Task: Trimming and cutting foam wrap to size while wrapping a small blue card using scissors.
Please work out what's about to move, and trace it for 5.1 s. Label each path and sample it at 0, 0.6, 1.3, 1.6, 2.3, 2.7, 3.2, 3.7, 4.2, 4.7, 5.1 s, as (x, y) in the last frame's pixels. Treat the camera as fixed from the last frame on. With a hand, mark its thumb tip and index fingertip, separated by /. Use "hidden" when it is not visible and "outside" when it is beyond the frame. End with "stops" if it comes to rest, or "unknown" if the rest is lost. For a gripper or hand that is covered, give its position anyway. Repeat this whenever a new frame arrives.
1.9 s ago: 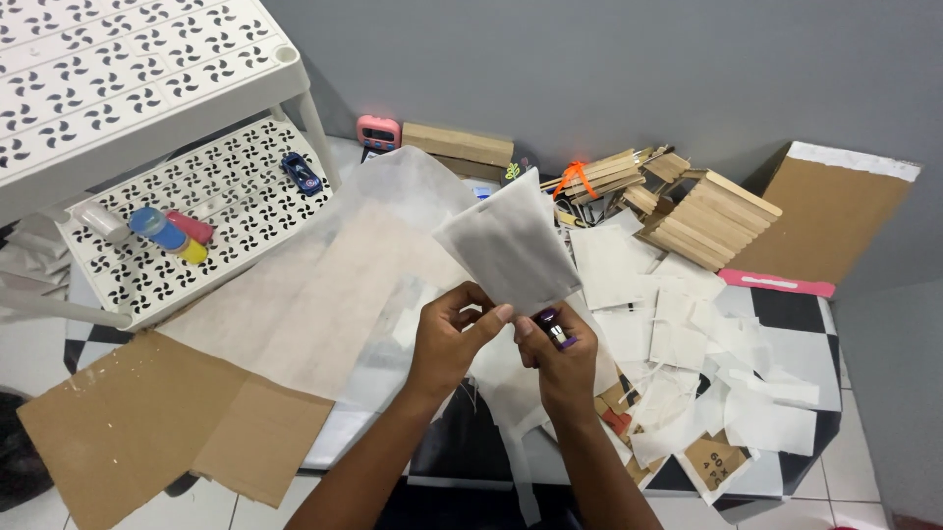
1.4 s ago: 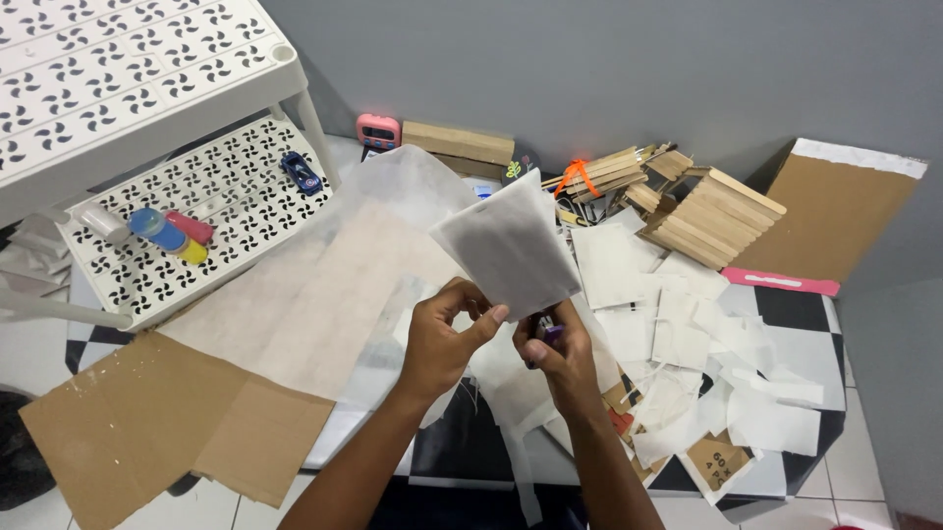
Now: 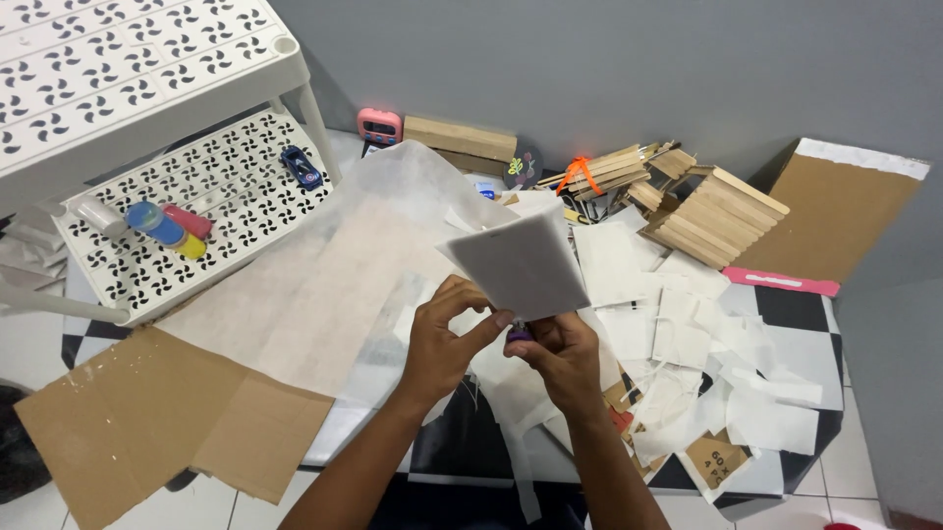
blue card wrapped in white foam: (520, 266) (510, 260) (484, 261) (517, 300) (497, 275) (488, 266) (460, 268) (463, 263) (460, 263) (459, 264) (473, 270)
small purple stapler: (519, 333) (516, 325) (560, 325) (622, 328) (597, 325) (573, 322) (553, 326) (547, 341) (529, 349) (548, 341) (558, 330)
left hand: (511, 315)/(507, 306) (498, 305)/(491, 297) (472, 294)/(463, 297) (483, 313)/(484, 299) (532, 344)/(518, 315) (522, 322)/(497, 291) (504, 315)/(470, 282) (508, 301)/(489, 278) (499, 294)/(499, 294) (507, 310)/(490, 295) (522, 317)/(517, 307)
right hand: (510, 346)/(523, 320) (506, 334)/(518, 331) (537, 330)/(546, 309) (594, 314)/(583, 301) (563, 299)/(566, 299) (541, 301)/(540, 299) (519, 306)/(526, 294) (514, 306)/(520, 306) (507, 318)/(511, 310) (516, 313)/(515, 313) (534, 314)/(526, 315)

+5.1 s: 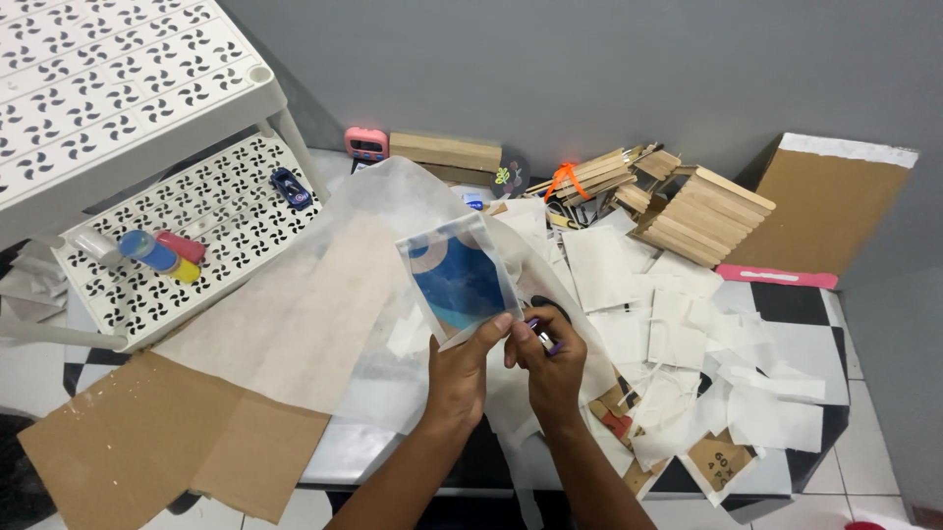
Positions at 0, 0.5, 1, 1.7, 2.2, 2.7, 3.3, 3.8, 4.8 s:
blue card wrapped in white foam: (458, 280) (487, 269) (467, 273) (457, 288) (453, 288) (460, 289) (490, 284) (492, 261) (506, 281)
small purple stapler: (544, 336) (563, 336) (551, 334) (519, 333) (550, 330) (551, 344) (521, 364) (525, 343) (514, 349)
left hand: (508, 324)/(503, 315) (505, 314)/(514, 298) (526, 317)/(496, 285) (509, 330)/(485, 294) (508, 329)/(484, 294) (510, 327)/(494, 285) (522, 322)/(508, 328) (502, 321)/(499, 312) (506, 332)/(501, 320)
right hand: (519, 321)/(512, 322) (535, 315)/(530, 317) (519, 318)/(524, 320) (504, 351)/(517, 306) (514, 340)/(524, 317) (519, 332)/(528, 324) (513, 337)/(514, 338) (506, 353)/(522, 319) (509, 360)/(514, 352)

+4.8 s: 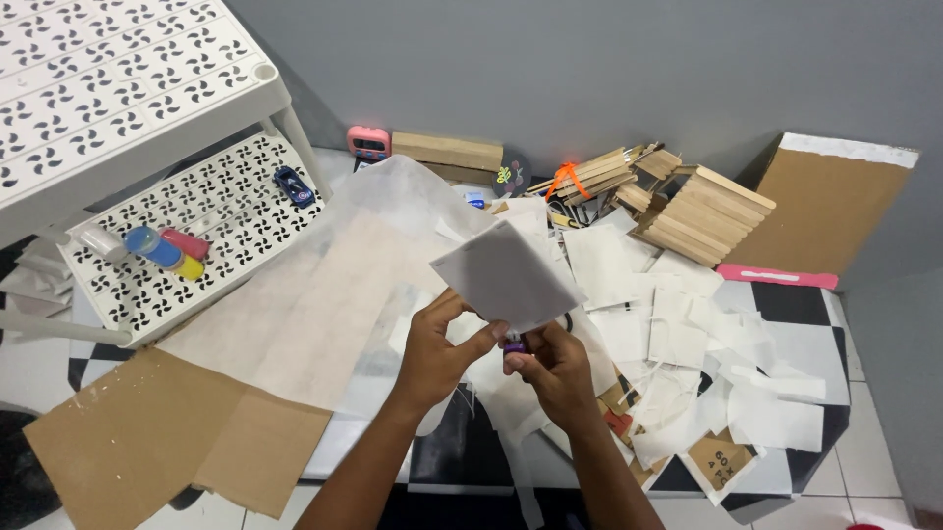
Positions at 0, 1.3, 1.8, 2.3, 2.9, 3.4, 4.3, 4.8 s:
blue card wrapped in white foam: (505, 277) (506, 281) (482, 266) (498, 272) (487, 292) (479, 287) (472, 297) (477, 284)
small purple stapler: (514, 344) (506, 332) (569, 329) (557, 343) (523, 376) (522, 373) (547, 335) (552, 339)
left hand: (505, 327)/(500, 315) (516, 342)/(509, 315) (452, 300)/(457, 293) (467, 310)/(468, 307) (508, 327)/(503, 327) (511, 324)/(504, 322) stops
right hand: (508, 356)/(514, 348) (499, 334)/(503, 339) (531, 320)/(542, 308) (529, 314)/(538, 312) (503, 352)/(507, 347) (507, 347)/(510, 349) (514, 333)/(524, 335) (515, 336)/(521, 331)

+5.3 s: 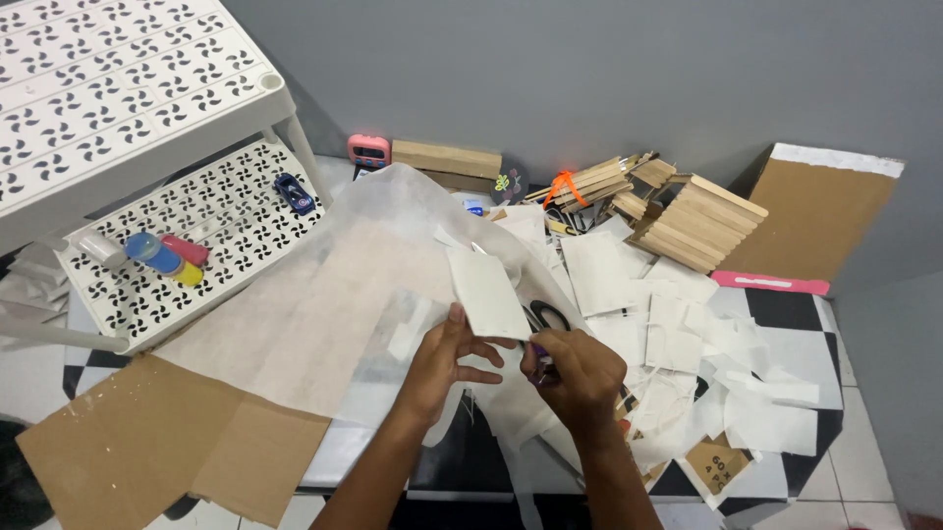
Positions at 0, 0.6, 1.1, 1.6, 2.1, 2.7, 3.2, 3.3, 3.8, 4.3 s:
blue card wrapped in white foam: (488, 293) (471, 295) (474, 293) (461, 287) (462, 295) (460, 302) (456, 304) (455, 307) (455, 320) (467, 298)
small purple stapler: (539, 364) (529, 379) (530, 378) (534, 340) (518, 342) (514, 348) (511, 348) (511, 349) (512, 351) (545, 339)
left hand: (459, 300)/(503, 318) (491, 342)/(489, 327) (501, 341)/(495, 327) (504, 329)/(494, 313) (505, 337)/(496, 315) (503, 341)/(497, 317) (505, 338)/(501, 316) (505, 339)/(501, 317) (503, 355)/(498, 331) (490, 324)/(487, 311)
right hand: (525, 337)/(527, 341) (523, 347)/(514, 352) (515, 350)/(517, 349) (511, 361)/(531, 320) (511, 354)/(524, 316) (509, 357)/(516, 326) (506, 357)/(509, 325) (503, 357)/(507, 324) (501, 358)/(502, 336) (510, 346)/(531, 320)

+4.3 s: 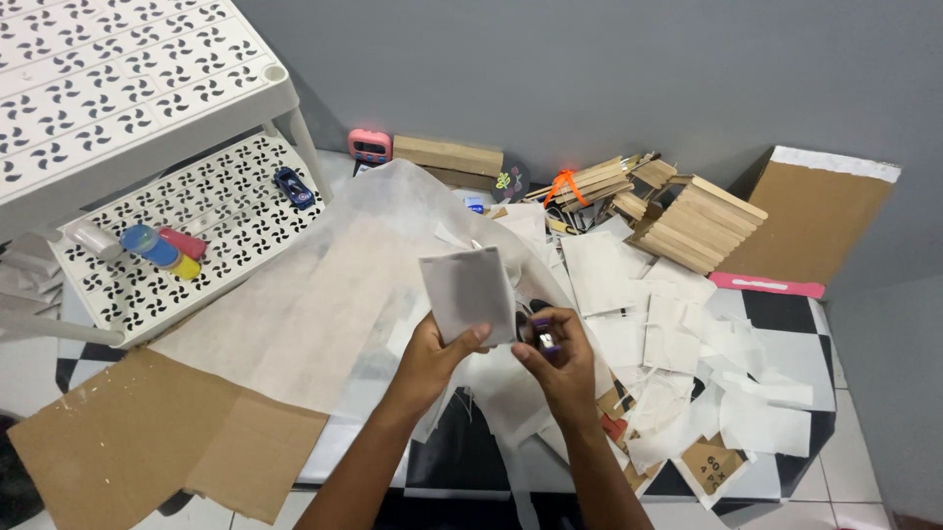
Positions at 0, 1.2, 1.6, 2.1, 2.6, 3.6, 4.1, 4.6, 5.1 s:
blue card wrapped in white foam: (469, 297) (486, 322) (479, 324) (483, 326) (504, 318) (511, 307) (505, 304) (521, 300) (524, 298)
small purple stapler: (545, 339) (544, 341) (543, 341) (551, 343) (567, 345) stops
left hand: (491, 323)/(488, 311) (506, 335)/(497, 317) (516, 328)/(506, 318) (516, 340)/(508, 317) (509, 344)/(503, 315) (517, 338)/(508, 311) (515, 336)/(500, 314) (515, 329)/(494, 307) (529, 331)/(514, 324)
right hand: (510, 346)/(531, 319) (513, 333)/(517, 332) (508, 334)/(512, 335) (514, 337)/(519, 331) (537, 327)/(533, 332) (537, 327)/(538, 331) (536, 324)/(532, 329) (537, 320)/(537, 338) (534, 321)/(535, 337)

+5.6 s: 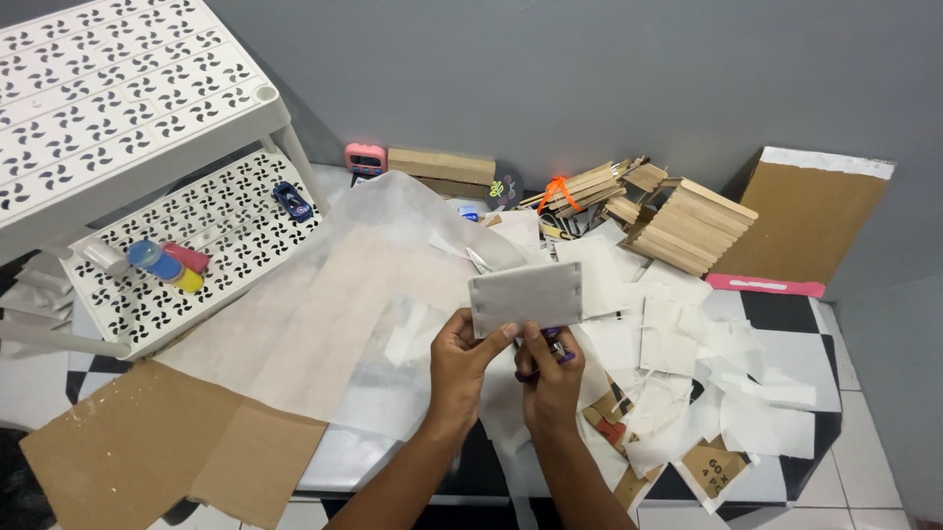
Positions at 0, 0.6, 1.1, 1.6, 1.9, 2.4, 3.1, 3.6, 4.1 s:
blue card wrapped in white foam: (526, 299) (512, 293) (519, 299) (527, 307) (528, 307) (520, 302) (502, 318) (483, 325) (485, 331)
small purple stapler: (557, 347) (533, 352) (524, 358) (527, 360) (528, 358) (521, 354) (584, 343) (562, 350) (558, 347)
left hand: (518, 326)/(500, 313) (503, 319)/(479, 306) (505, 327)/(482, 312) (512, 333)/(490, 317) (513, 334)/(492, 320) (503, 327)/(484, 318) (477, 330)/(468, 292) (502, 337)/(492, 311) (503, 345)/(497, 315)
right hand: (528, 322)/(525, 336) (513, 342)/(514, 328) (515, 356)/(521, 328) (517, 356)/(523, 330) (517, 353)/(524, 332) (514, 337)/(509, 329) (550, 338)/(560, 330) (528, 342)/(542, 329) (520, 338)/(536, 325)

